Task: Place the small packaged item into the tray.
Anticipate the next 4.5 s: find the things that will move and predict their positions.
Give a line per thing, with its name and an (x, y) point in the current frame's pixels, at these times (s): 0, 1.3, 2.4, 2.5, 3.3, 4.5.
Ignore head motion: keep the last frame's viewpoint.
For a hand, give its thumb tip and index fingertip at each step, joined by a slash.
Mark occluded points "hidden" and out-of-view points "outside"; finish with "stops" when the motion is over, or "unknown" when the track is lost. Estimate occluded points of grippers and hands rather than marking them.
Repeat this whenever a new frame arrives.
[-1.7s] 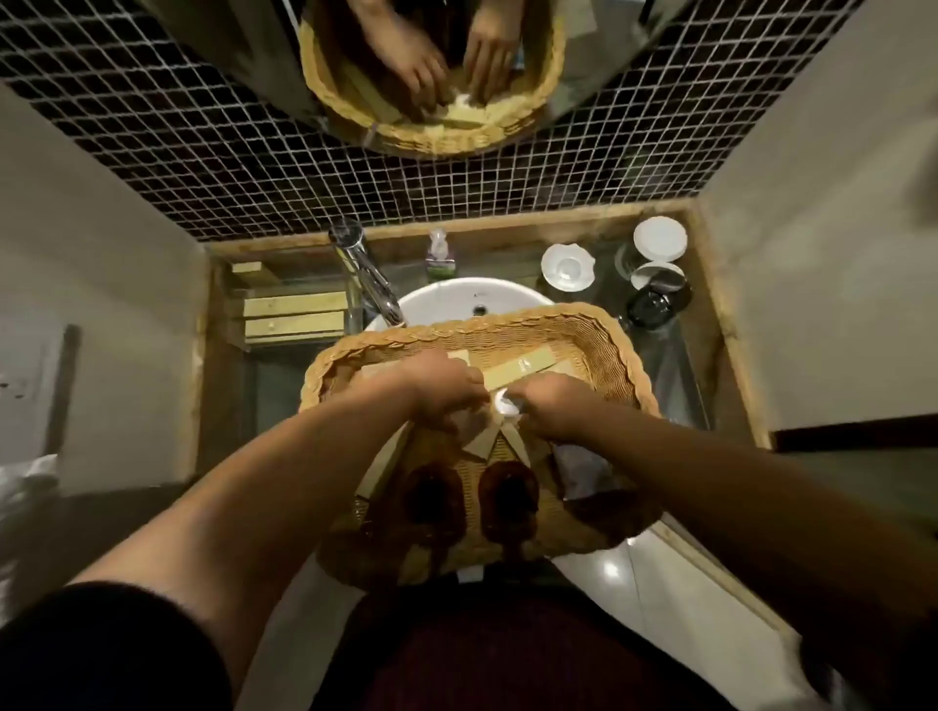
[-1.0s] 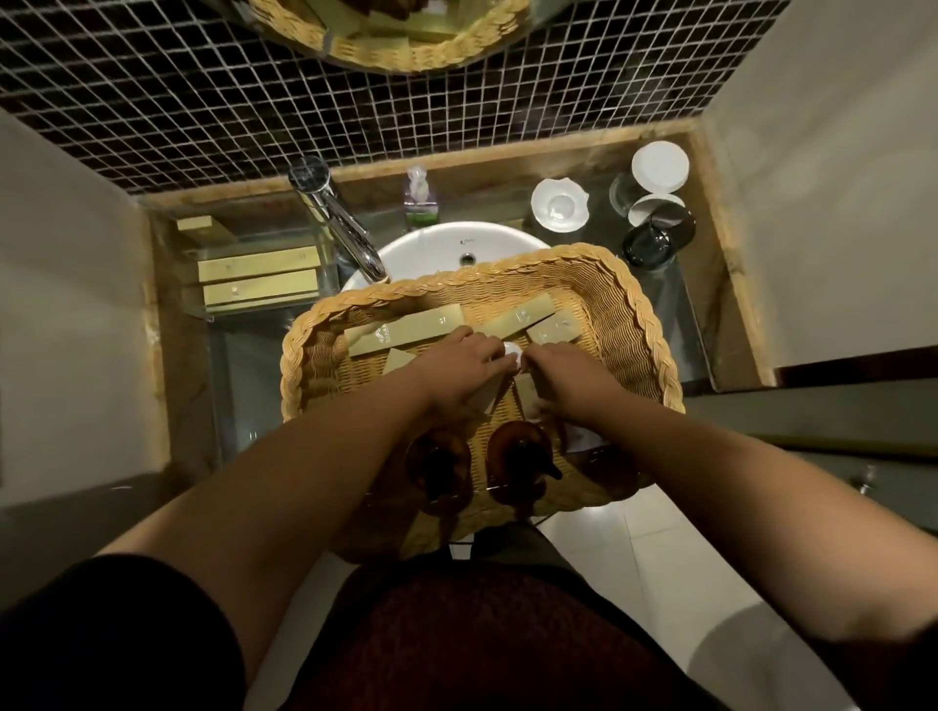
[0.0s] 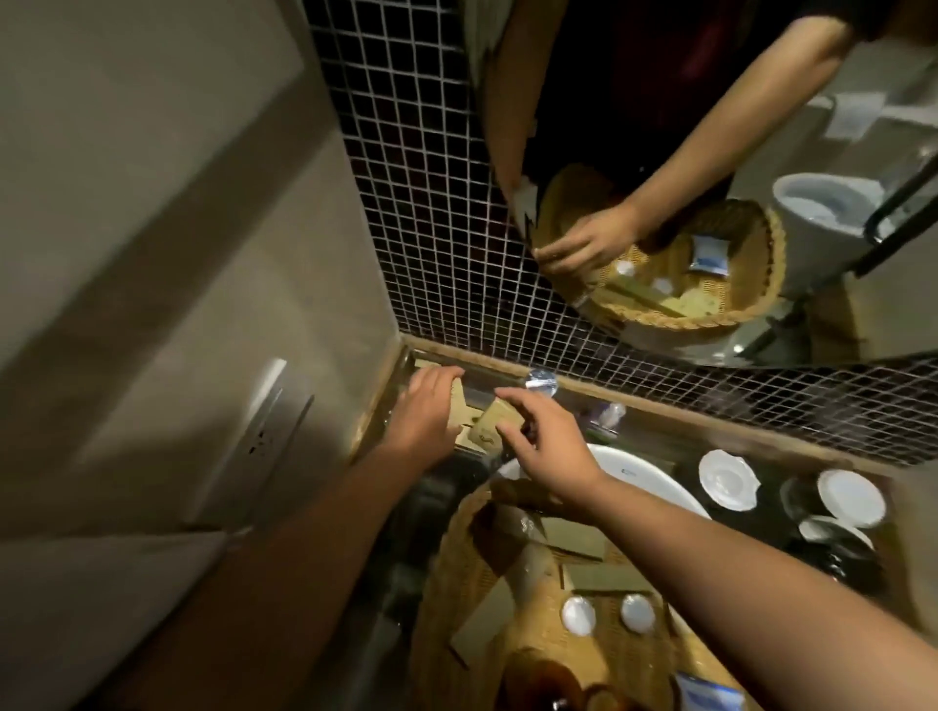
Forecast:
small beige box: (456, 403) hidden hidden hidden (419, 373) (419, 373)
small beige box: (494, 425) (478, 422) hidden hidden hidden (443, 383)
left hand: (460, 427)/(457, 368) (423, 413)/(433, 375) (427, 424)/(420, 381) (427, 424)/(420, 378) (425, 433)/(421, 413) (426, 431)/(420, 403)
right hand: (501, 424)/(495, 391) (488, 419)/(483, 398) (452, 403)/(451, 396) (452, 407)/(451, 401) (446, 423)/(451, 400) (461, 434)/(453, 392)

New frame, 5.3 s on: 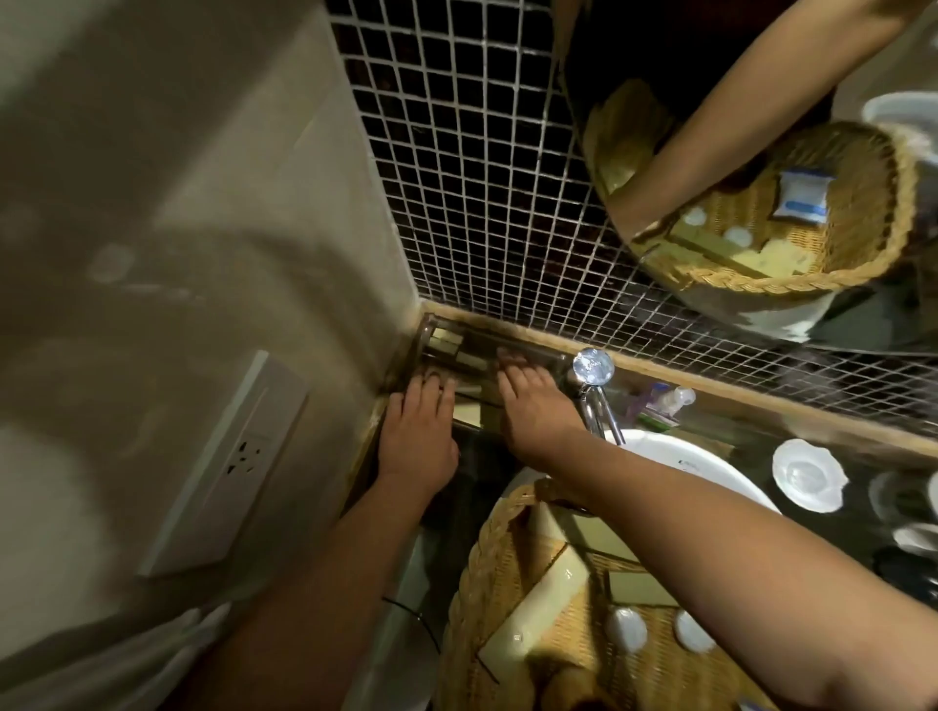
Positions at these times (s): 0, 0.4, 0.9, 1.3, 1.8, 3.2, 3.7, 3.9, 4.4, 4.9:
small beige box: hidden hidden hidden (812, 649) (779, 652) (481, 376) (511, 370) hidden hidden hidden
left hand: (453, 430)/(448, 372) (526, 433)/(522, 376) (651, 612)/(655, 569) (652, 640)/(665, 606) (639, 623)/(661, 606) (459, 393)/(450, 373) (475, 403)/(463, 368) (467, 408)/(458, 374) (464, 411)/(459, 378) (457, 400)/(453, 361)
right hand: (503, 410)/(498, 359) (558, 468)/(555, 394) (713, 618)/(711, 550) (739, 669)/(764, 614) (741, 656)/(768, 656) (491, 390)/(490, 369) (507, 371)/(507, 354) (498, 387)/(496, 367) (491, 418)/(487, 367) (477, 405)/(481, 359)

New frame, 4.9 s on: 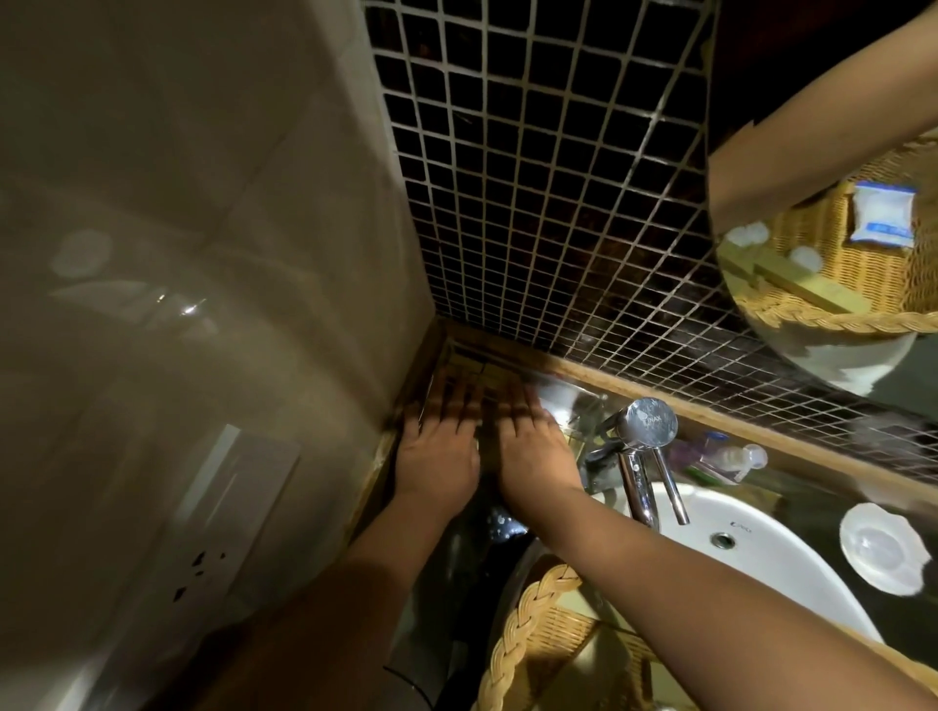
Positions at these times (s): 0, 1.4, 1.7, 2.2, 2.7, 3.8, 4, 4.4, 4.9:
left hand: (475, 439)/(472, 391) (700, 641)/(649, 532) outside/(719, 664) outside outside outside outside (935, 576)/outside (934, 593)/outside
right hand: (498, 446)/(504, 390) (769, 680)/(795, 570) outside/(906, 684) outside outside outside outside outside outside

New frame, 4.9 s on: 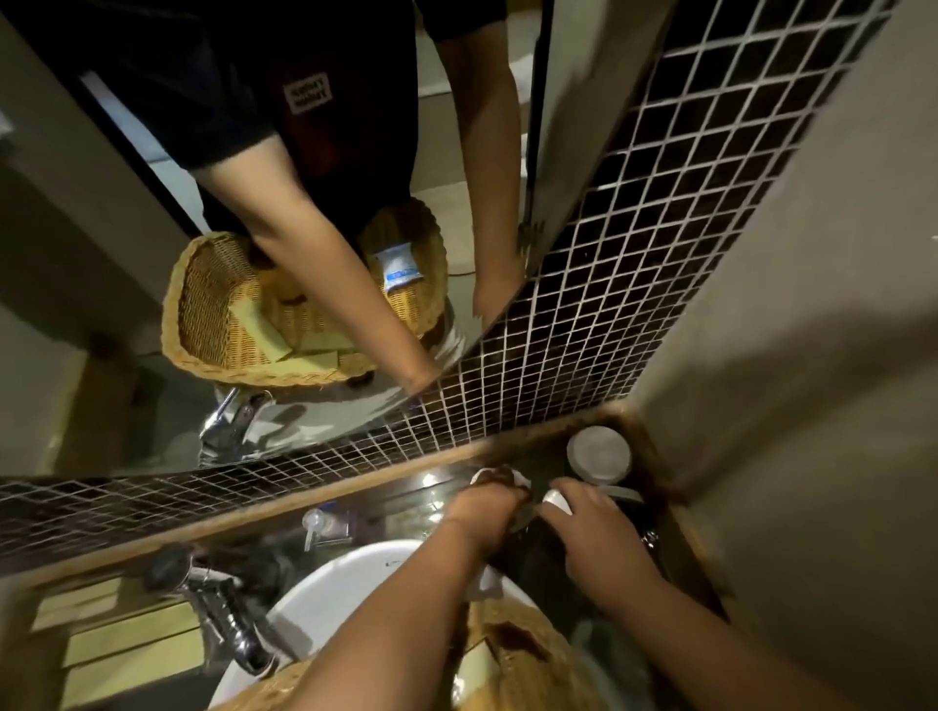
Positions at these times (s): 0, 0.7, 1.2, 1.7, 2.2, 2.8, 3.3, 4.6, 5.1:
round white soap: (557, 503) (549, 498) hidden hidden hidden hidden (504, 492) stops
left hand: (522, 516)/(531, 489) (523, 499)/(519, 496) (468, 519)/(476, 488) (434, 536)/(438, 506) (433, 536)/(438, 508) (436, 535)/(440, 494) (411, 584)/(409, 517) outside outside
right hand: (559, 535)/(531, 499) (559, 531)/(527, 494) (520, 504)/(506, 475) (503, 525)/(481, 488) (508, 520)/(485, 483) (499, 542)/(496, 484) (525, 514)/(506, 449) outside outside/(267, 696)

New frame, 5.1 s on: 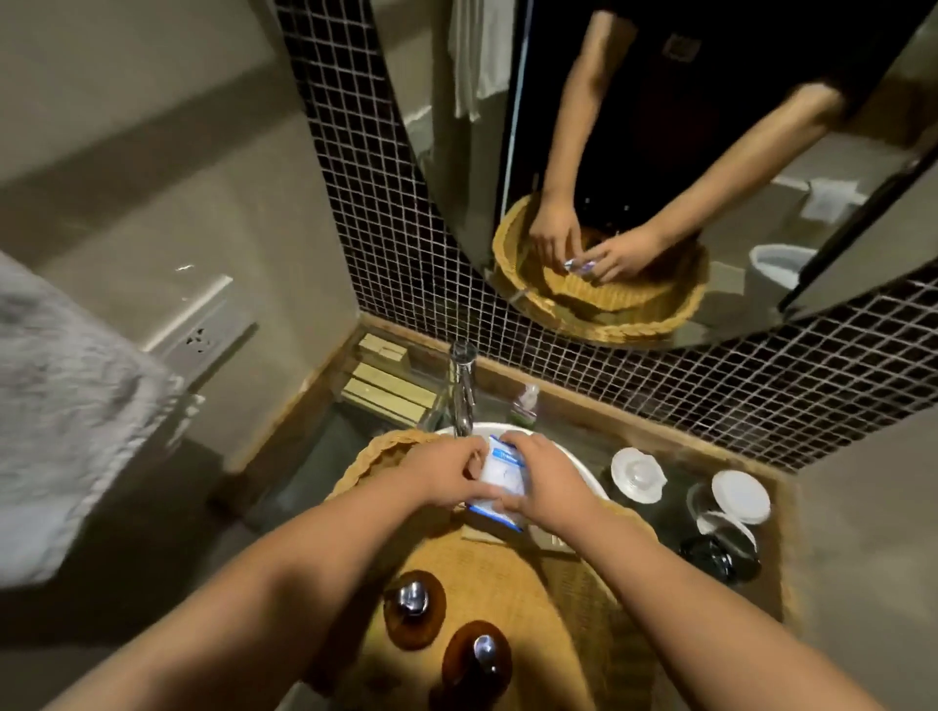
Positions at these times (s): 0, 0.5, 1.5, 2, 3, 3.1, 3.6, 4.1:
blue and white packet: (500, 481) (411, 362) (416, 361) stops
left hand: (506, 493)/(482, 472) (400, 364)/(390, 341) (393, 350)/(402, 346) (403, 357)/(412, 357) (397, 393)/(409, 344) (389, 391)/(401, 341) (404, 399)/(419, 366) (437, 519)/(435, 493)
right hand: (488, 508)/(501, 437) (407, 368)/(413, 314) (405, 374)/(415, 341) (401, 399)/(424, 368) (402, 400)/(426, 351) (405, 396)/(426, 344) (436, 410)/(443, 347) (524, 533)/(506, 474)

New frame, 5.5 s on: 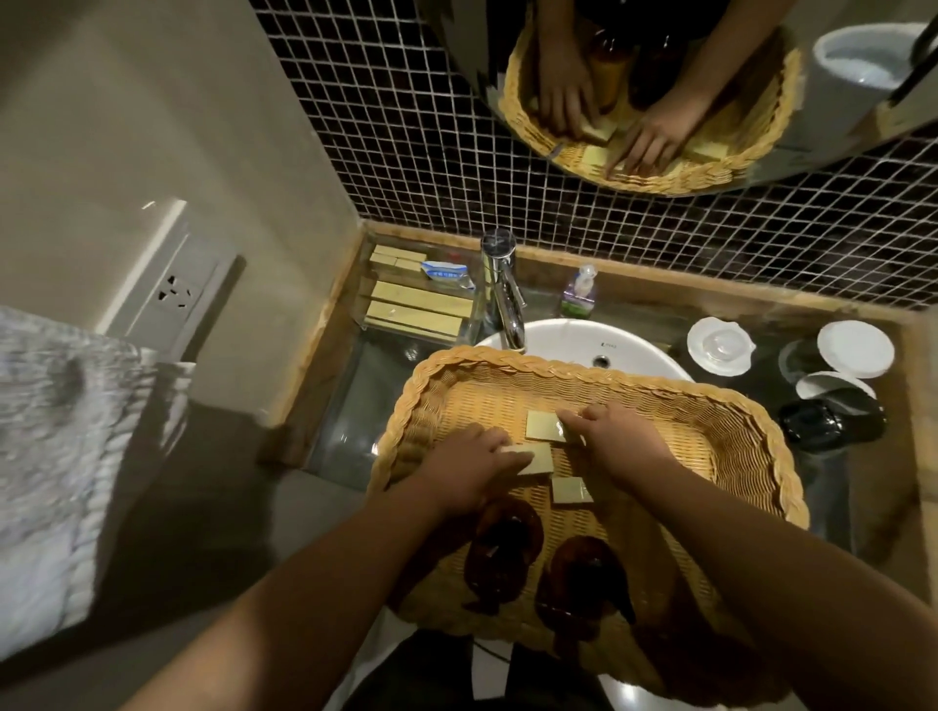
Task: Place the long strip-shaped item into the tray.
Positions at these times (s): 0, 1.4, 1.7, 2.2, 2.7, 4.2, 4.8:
long beige box: (491, 463) (521, 473) (535, 476) (399, 306) (382, 301) (331, 269) (331, 269)
long beige box: (586, 430) (597, 411) (605, 415) (572, 332) (520, 358) (486, 331) (403, 296)
left hand: (504, 486)/(532, 448) (501, 472)/(537, 440) (513, 459)/(567, 452) (382, 333)/(441, 287) (386, 333)/(409, 303) (398, 377)/(413, 321) (379, 401)/(387, 378)
right hand: (587, 460)/(558, 406) (586, 420)/(581, 378) (604, 429)/(586, 382) (576, 363)/(551, 303) (525, 390)/(489, 336) (478, 350)/(472, 315) (409, 320)/(394, 307)

